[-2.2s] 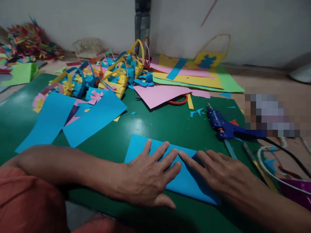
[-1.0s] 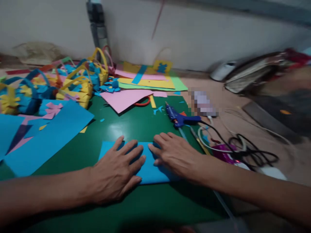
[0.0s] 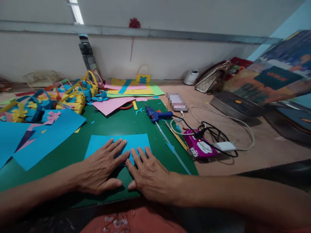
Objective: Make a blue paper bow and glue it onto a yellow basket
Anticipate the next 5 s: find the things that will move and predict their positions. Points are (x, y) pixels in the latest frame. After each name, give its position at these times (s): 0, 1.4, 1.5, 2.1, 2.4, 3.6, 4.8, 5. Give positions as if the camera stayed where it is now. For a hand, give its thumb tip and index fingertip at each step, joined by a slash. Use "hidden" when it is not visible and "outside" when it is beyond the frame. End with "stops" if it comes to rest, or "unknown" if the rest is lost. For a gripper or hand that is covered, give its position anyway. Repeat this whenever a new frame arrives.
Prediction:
blue rectangular paper sheet: (118, 148) (121, 149) (121, 149) (120, 147) (121, 133) (122, 132) (119, 133) (119, 132)
right hand: (125, 186)/(126, 159) (142, 180)/(143, 159) (142, 180)/(143, 159) (147, 157)/(142, 151) (145, 141)/(139, 137) (144, 148)/(144, 147) (132, 140)/(136, 142) (128, 143)/(135, 143)

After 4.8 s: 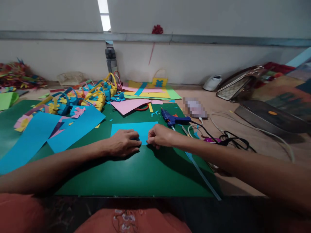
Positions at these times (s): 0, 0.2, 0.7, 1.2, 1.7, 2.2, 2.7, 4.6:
blue rectangular paper sheet: (136, 133) (136, 133) (135, 134) (135, 133) (136, 133) (143, 133) (143, 133) (138, 131)
left hand: (138, 149)/(140, 145) (137, 148)/(138, 146) (136, 148)/(137, 147) (136, 148)/(137, 147) (136, 149)/(137, 147) (141, 133)/(138, 138) (146, 145)/(137, 147) (130, 131)/(130, 129)
right hand: (148, 142)/(152, 145) (144, 144)/(151, 145) (145, 145)/(152, 145) (157, 144)/(166, 145) (169, 143)/(174, 147) (162, 146)/(162, 148) (157, 144)/(162, 146) (148, 135)/(147, 133)

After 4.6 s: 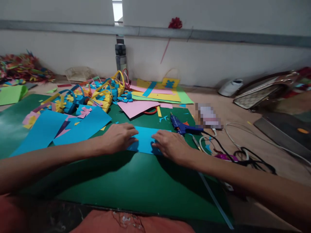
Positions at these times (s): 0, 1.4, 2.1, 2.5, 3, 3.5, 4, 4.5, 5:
blue rectangular paper sheet: (144, 140) (145, 140) (147, 140) (147, 140) (149, 139) (146, 133) (145, 147) (147, 143) (145, 143)
left hand: (135, 140)/(135, 137) (130, 137)/(127, 132) (133, 141)/(130, 125) (132, 140)/(130, 125) (131, 134)/(130, 119) (113, 143)/(117, 140) (118, 165)/(120, 167) (128, 159)/(116, 163) (129, 152)/(124, 155)
right hand: (154, 146)/(154, 142) (160, 150)/(161, 138) (162, 135)/(165, 132) (163, 132)/(163, 133) (169, 132)/(168, 137) (186, 150)/(176, 150) (170, 173)/(158, 164) (165, 162)/(175, 170) (158, 156)/(168, 160)

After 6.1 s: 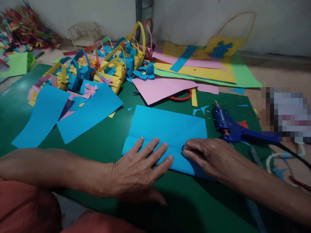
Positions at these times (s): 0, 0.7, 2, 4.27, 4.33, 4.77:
right hand: (181, 149)/(195, 159) (180, 149)/(195, 159) (205, 160)/(218, 173) (206, 155)/(218, 168) stops

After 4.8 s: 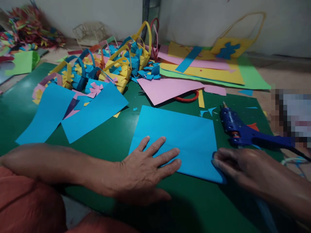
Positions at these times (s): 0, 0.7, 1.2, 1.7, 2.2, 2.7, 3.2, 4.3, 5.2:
blue rectangular paper sheet: (175, 142) (175, 143) (174, 142) (172, 142) (172, 143) (170, 146) (171, 144) (182, 148) (182, 148)
right hand: (213, 158)/(228, 171) (212, 159)/(225, 172) (214, 158)/(225, 172) (217, 163)/(224, 174) (227, 167)/(225, 169) (174, 202)/(183, 168) (210, 211)/(219, 184) (232, 205)/(206, 179) (221, 198)/(203, 180)

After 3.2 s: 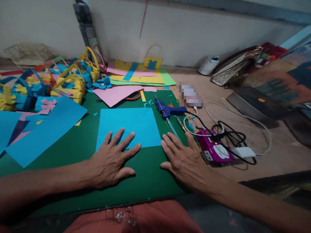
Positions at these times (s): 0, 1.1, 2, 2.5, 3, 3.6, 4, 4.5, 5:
left hand: (136, 173)/(141, 146) (138, 178)/(138, 143) (104, 160)/(104, 149) (130, 168)/(136, 149) (130, 167)/(137, 149) (131, 170)/(141, 149) (138, 171)/(149, 148) (138, 170)/(147, 150) (129, 168)/(136, 151)
right hand: (158, 160)/(160, 142) (165, 148)/(153, 142) (161, 148)/(153, 144) (155, 149)/(140, 144) (158, 151)/(141, 145) (176, 149)/(160, 144) (183, 148)/(168, 145) (165, 154)/(152, 147) (165, 153)/(152, 146)

